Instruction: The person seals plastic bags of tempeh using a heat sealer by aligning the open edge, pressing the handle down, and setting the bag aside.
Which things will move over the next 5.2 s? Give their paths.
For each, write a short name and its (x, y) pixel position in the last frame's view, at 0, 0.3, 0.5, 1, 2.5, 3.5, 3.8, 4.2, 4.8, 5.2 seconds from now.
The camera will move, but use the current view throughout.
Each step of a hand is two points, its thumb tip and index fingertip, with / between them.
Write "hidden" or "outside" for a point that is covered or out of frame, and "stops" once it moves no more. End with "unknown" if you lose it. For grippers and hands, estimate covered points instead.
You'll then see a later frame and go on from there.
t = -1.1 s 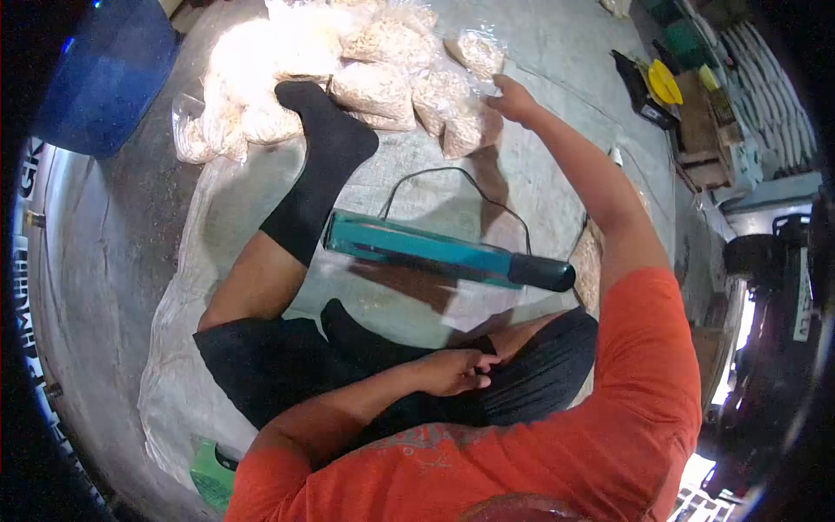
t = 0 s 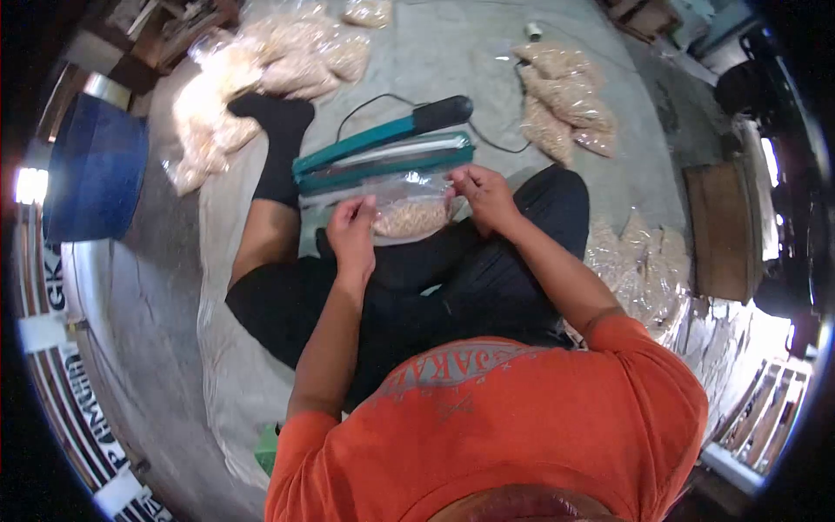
clear plastic bag of tempeh soybeans: (411, 211) (405, 207) (401, 208) (398, 199) (401, 192) stops
left hand: (370, 196)/(372, 198) (365, 182)/(364, 180) (358, 180)/(360, 183) (351, 179)/(358, 181) (356, 169)/(363, 170) stops
right hand: (457, 170)/(450, 174) (450, 161)/(447, 167) (445, 168)/(443, 171) (443, 149)/(439, 157) (441, 137)/(440, 147) (444, 149)/(440, 160) (441, 150)/(438, 162) (441, 148)/(438, 161) (465, 116)/(477, 101) (455, 129)/(456, 120)

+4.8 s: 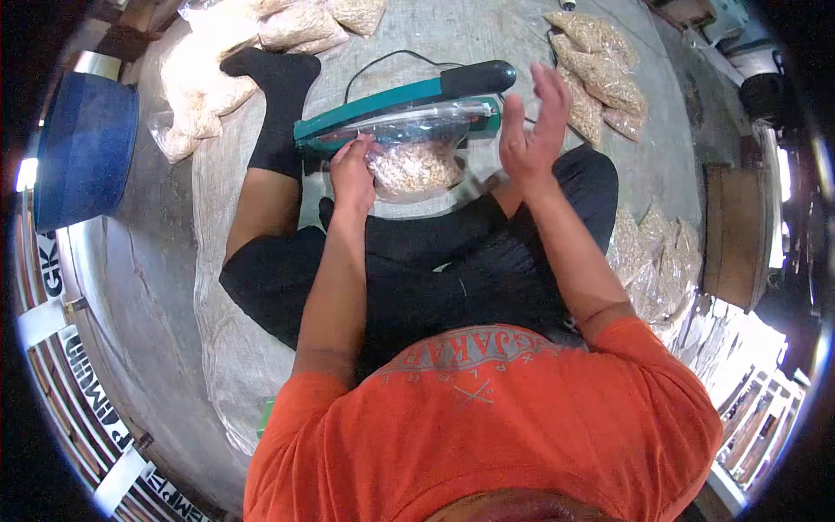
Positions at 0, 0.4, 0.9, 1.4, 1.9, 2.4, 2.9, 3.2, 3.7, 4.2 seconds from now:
left hand: (363, 133)/(371, 133) (362, 132)/(372, 133) (363, 134)/(372, 133) (359, 135)/(371, 134) (335, 153)/(346, 154) (336, 151)/(346, 150) (341, 147)/(351, 150) (340, 149)/(350, 150) (342, 146)/(353, 148) (366, 140)/(369, 144)
right hand: (508, 86)/(522, 71) (487, 97)/(489, 87) (487, 100)/(488, 89) (488, 101)/(487, 90) (487, 101)/(487, 91) (487, 99)/(486, 88) (441, 231)/(448, 209) (435, 236)/(443, 212) (434, 233)/(443, 211) (459, 121)/(461, 132)

